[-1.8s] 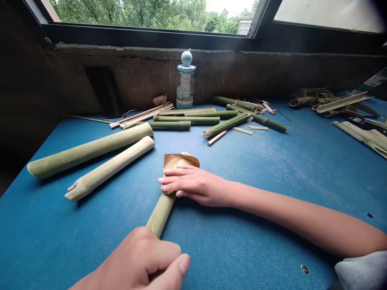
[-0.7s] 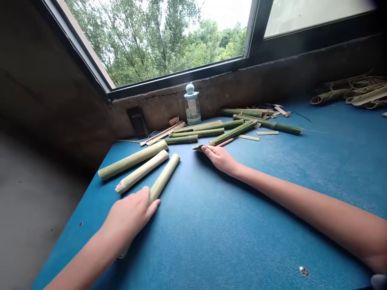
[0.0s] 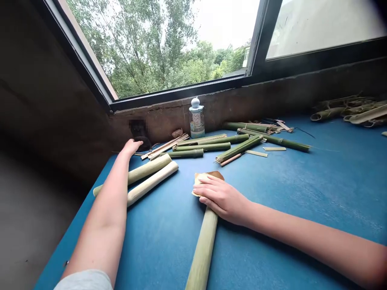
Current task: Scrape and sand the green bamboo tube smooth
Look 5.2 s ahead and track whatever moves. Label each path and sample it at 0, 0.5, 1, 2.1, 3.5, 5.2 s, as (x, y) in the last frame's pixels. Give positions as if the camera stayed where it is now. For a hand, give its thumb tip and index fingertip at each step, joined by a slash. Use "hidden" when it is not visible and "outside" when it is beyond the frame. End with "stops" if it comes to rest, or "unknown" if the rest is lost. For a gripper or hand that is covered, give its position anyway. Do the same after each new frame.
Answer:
pale green bamboo tube: (206, 240) (201, 240) (200, 239) (189, 251) (191, 241) (181, 249)
brown sandpaper sheet: (207, 182) (204, 189) (188, 238) (194, 201) (199, 189) (189, 226)
right hand: (200, 208)/(191, 201) (202, 209)/(191, 202) (196, 254)/(183, 244) (194, 237)/(183, 229) (195, 224)/(187, 218) (191, 248)/(175, 234)

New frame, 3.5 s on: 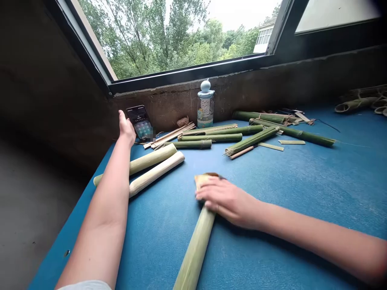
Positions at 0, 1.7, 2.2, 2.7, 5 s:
pale green bamboo tube: (199, 240) (187, 249) (185, 253) (185, 263) (197, 241)
brown sandpaper sheet: (207, 184) (196, 223) (195, 220) (196, 238) (208, 189)
left hand: (119, 108)/(135, 109) (134, 112)/(136, 112) unknown
right hand: (204, 222)/(193, 214) (199, 249)/(181, 232) (193, 245)/(177, 226) (197, 257)/(176, 243) (201, 219)/(187, 209)

